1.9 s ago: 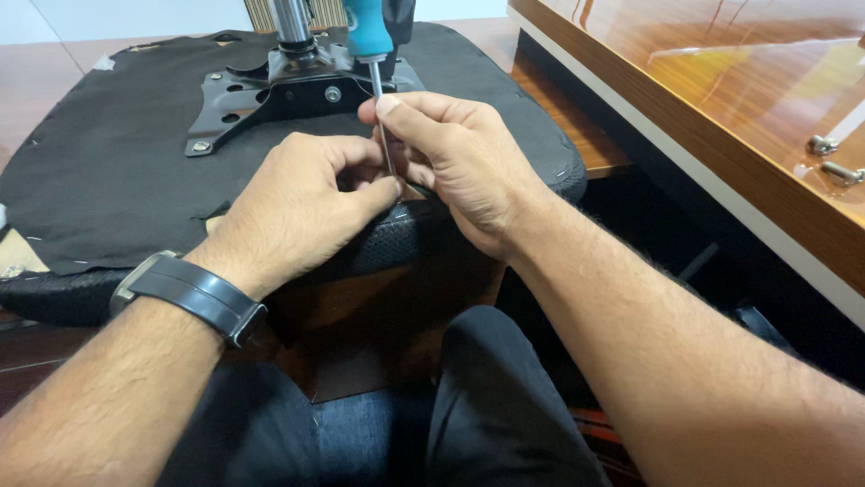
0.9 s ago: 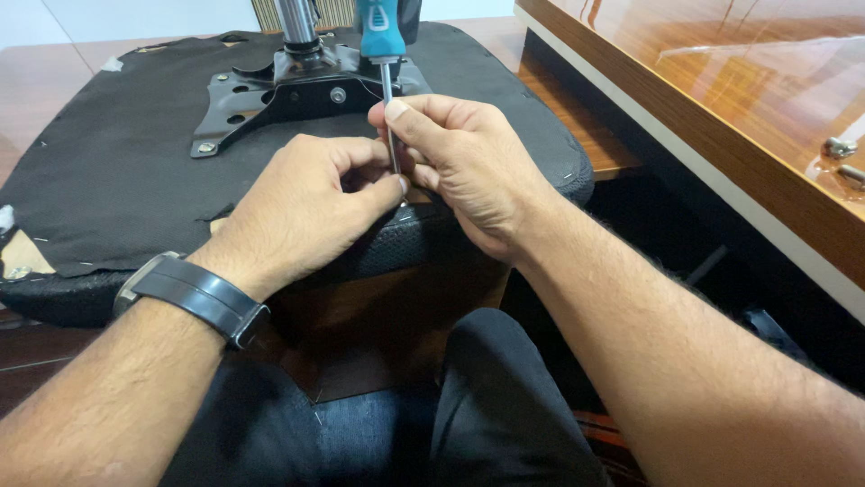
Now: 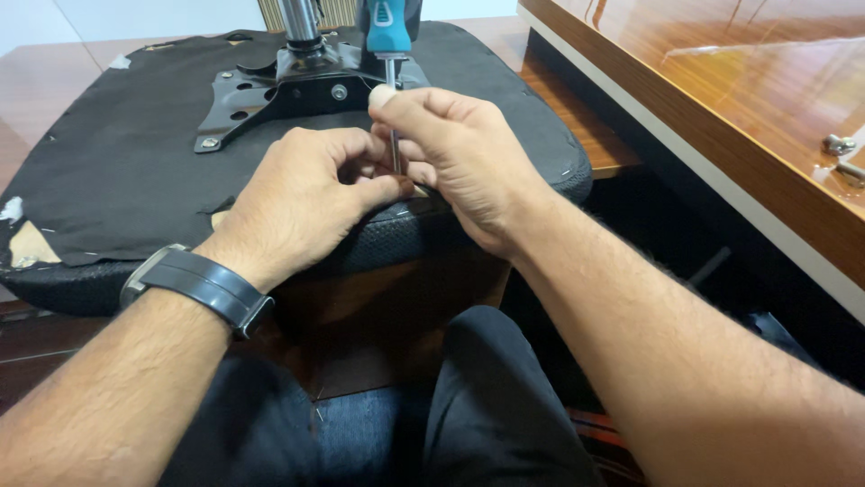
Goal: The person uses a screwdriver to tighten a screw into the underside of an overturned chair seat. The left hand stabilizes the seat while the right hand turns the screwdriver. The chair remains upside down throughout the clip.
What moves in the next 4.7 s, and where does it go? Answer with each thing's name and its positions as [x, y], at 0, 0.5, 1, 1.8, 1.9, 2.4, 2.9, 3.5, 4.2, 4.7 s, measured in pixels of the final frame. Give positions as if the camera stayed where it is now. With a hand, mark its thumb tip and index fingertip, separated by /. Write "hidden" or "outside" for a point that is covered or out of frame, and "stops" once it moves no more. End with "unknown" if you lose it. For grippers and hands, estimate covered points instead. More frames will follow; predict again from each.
teal-handled screwdriver: [391, 70] [380, 70] [393, 71] [386, 70] [373, 73] [382, 70] [395, 68] [386, 64] [396, 63] [440, 74]
right hand: [380, 100]/[382, 130] [386, 108]/[383, 120] [384, 119]/[392, 120] [384, 115]/[390, 120] [384, 116]/[376, 124] [381, 112]/[384, 114] [391, 111]/[396, 108] [395, 103]/[381, 120] [393, 101]/[375, 114] [403, 87]/[401, 111]

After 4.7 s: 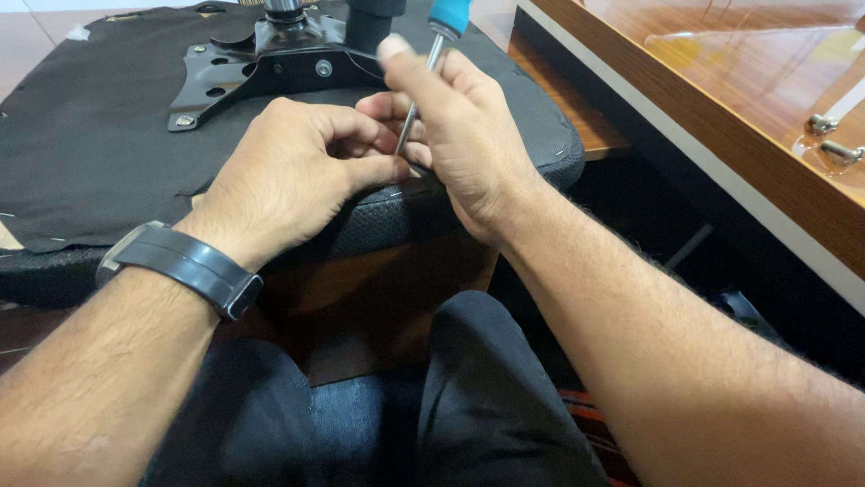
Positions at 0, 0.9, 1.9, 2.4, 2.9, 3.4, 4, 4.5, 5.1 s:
teal-handled screwdriver: [437, 47] [391, 39] [384, 41] [392, 43] [382, 44] [391, 44] [375, 52] [379, 48] [382, 42]
right hand: [398, 60]/[395, 87] [392, 79]/[365, 88] [389, 76]/[365, 92] [377, 78]/[378, 94] [380, 83]/[362, 91] [406, 60]/[369, 71] [369, 91]/[365, 104] [383, 81]/[380, 120] [390, 71]/[361, 83]

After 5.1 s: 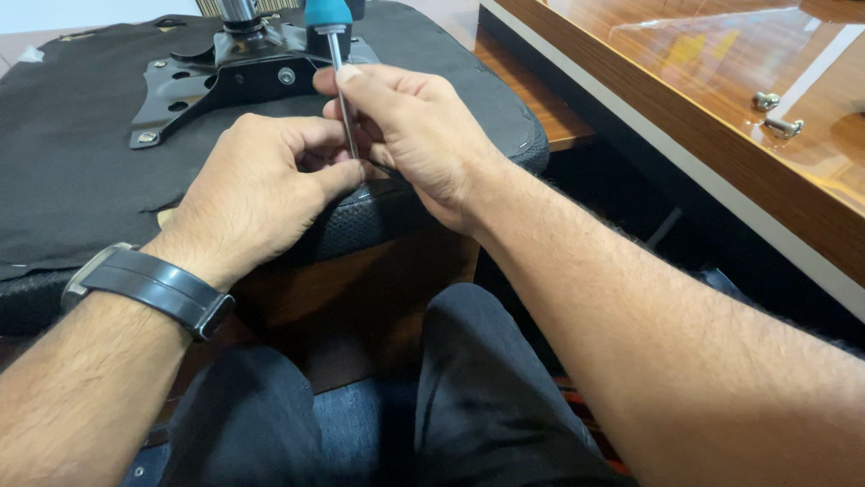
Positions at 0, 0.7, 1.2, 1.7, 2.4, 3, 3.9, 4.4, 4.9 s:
left hand: [361, 166]/[363, 162] [364, 170]/[368, 158] [364, 168]/[363, 154] [360, 168]/[347, 163] [353, 161]/[340, 164] [356, 158]/[353, 152] [359, 162]/[348, 158] [359, 167]/[344, 160] [362, 168]/[353, 155]
right hand: [344, 72]/[317, 86] [342, 80]/[349, 112] [327, 86]/[337, 91] [343, 76]/[334, 113] [337, 87]/[346, 103] [331, 89]/[349, 93] [336, 89]/[358, 89] [338, 80]/[334, 95] [353, 78]/[331, 81]

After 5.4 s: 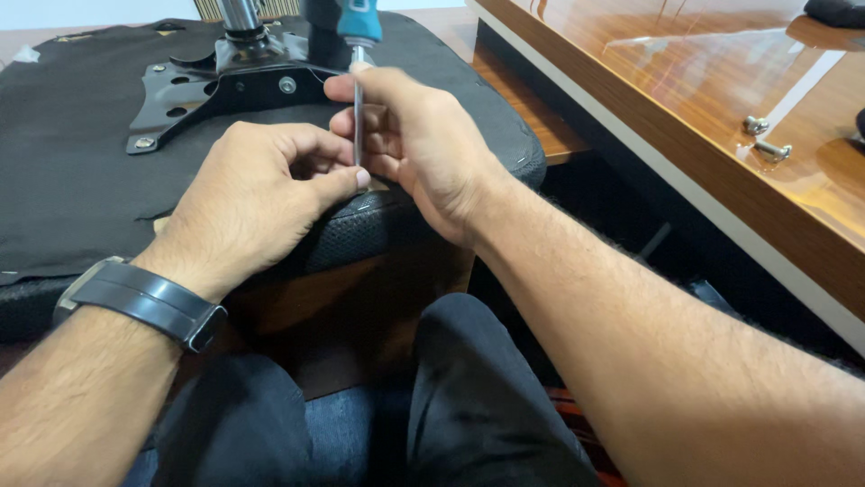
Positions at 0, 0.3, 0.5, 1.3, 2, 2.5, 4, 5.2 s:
teal-handled screwdriver: [358, 58] [348, 54] [342, 63] [358, 70] [350, 63] [345, 63] [337, 66] [365, 66]
right hand: [365, 69]/[329, 92] [348, 95]/[334, 114] [341, 107]/[345, 116] [338, 105]/[367, 120] [351, 99]/[336, 112] [344, 96]/[364, 117] [341, 104]/[346, 108] [346, 92]/[343, 119]

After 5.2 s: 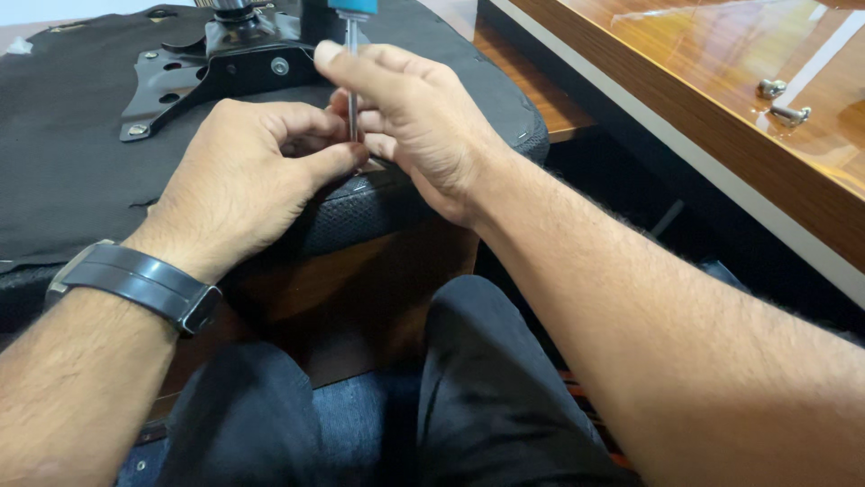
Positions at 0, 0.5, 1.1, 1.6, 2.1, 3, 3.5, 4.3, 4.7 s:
teal-handled screwdriver: [351, 32] [331, 37] [327, 28] [329, 25] [335, 25] [330, 26] [339, 24] [332, 27] [332, 28]
left hand: [353, 150]/[352, 136] [358, 149]/[353, 145] [347, 148]/[343, 142] [355, 147]/[348, 141] [358, 155]/[343, 149] stops
right hand: [332, 61]/[331, 92] [324, 79]/[342, 97] [325, 63]/[310, 94] [335, 55]/[324, 89] [338, 56]/[330, 76] [328, 68]/[322, 84] [341, 63]/[327, 80] [333, 60]/[318, 86] [334, 64]/[322, 95]

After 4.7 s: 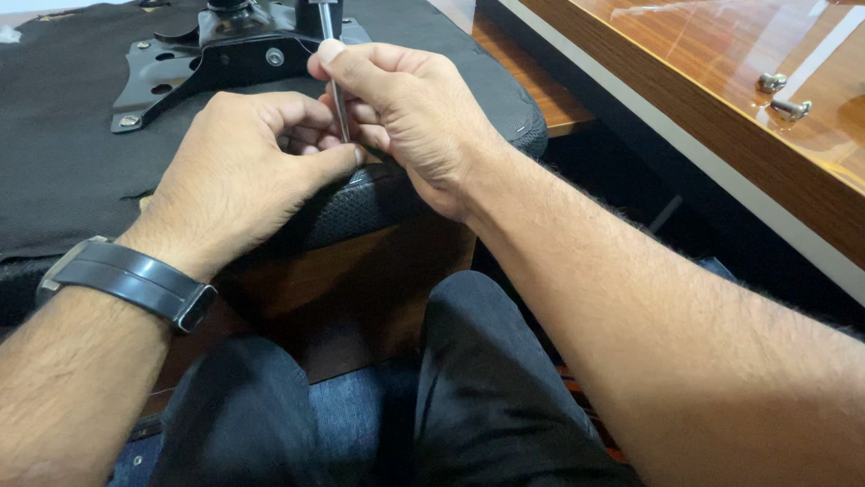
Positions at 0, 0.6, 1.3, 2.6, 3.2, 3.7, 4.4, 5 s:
right hand: [328, 55]/[317, 87] [334, 55]/[305, 78] [325, 43]/[307, 68] [346, 55]/[314, 72] [326, 57]/[317, 88] [322, 52]/[319, 86] [319, 42]/[325, 73] [310, 50]/[331, 65]

